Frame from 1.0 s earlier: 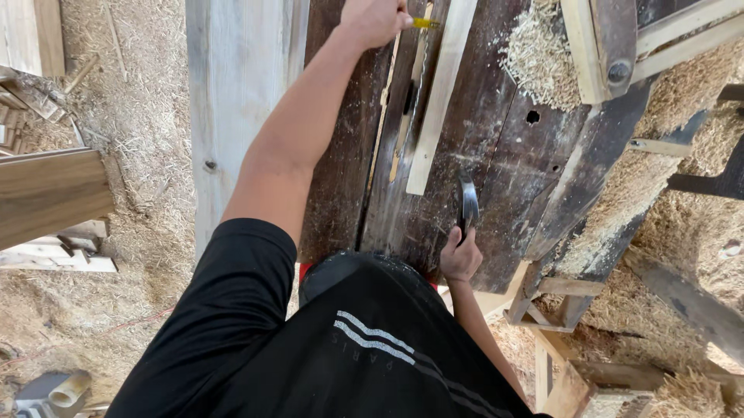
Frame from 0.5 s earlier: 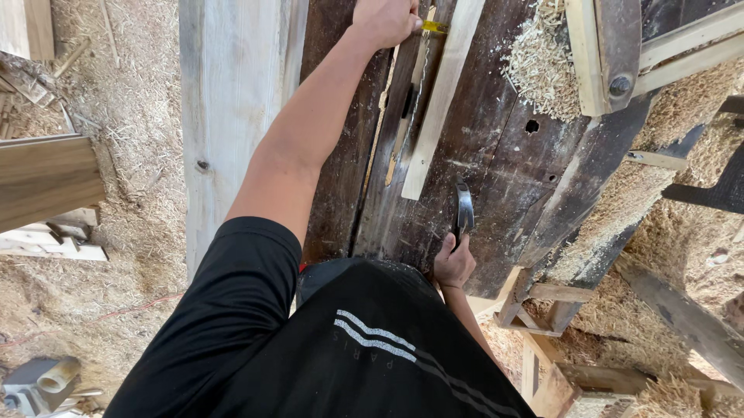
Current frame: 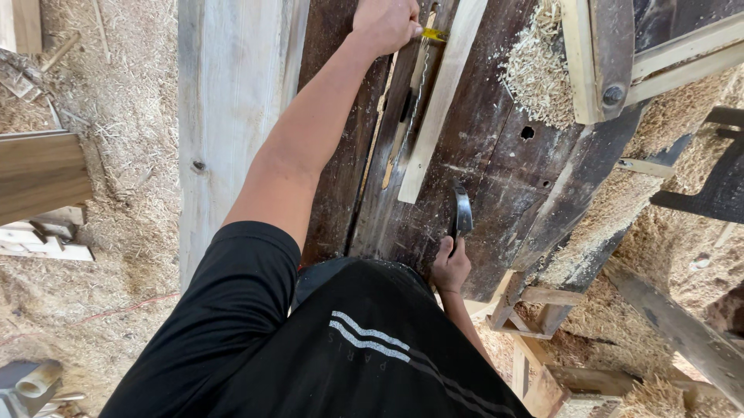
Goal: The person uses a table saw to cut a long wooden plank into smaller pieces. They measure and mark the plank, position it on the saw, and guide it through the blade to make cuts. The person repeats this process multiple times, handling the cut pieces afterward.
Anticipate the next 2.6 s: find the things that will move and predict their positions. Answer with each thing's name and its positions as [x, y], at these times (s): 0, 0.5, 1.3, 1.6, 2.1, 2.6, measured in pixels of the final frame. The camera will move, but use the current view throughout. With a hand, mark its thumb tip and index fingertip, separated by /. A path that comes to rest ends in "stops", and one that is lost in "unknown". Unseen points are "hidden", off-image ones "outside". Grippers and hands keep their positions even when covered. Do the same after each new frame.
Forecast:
red and yellow tape measure: [425, 34] [427, 33] [416, 12] [336, 136] [342, 190] [342, 190]
claw hammer with dark handle: [459, 221] [488, 105] [546, 17] [517, 115] [547, 76] [516, 87]
left hand: [424, 27]/[416, 25] [422, 28]/[409, 30] [410, 18]/[404, 20] [359, 131]/[346, 128] [414, 191]/[401, 189] [417, 189]/[404, 191]
right hand: [449, 238]/[445, 243] [480, 142]/[464, 150] [529, 55]/[507, 68] [512, 139]/[491, 144] [535, 104]/[517, 104] [501, 122]/[489, 131]

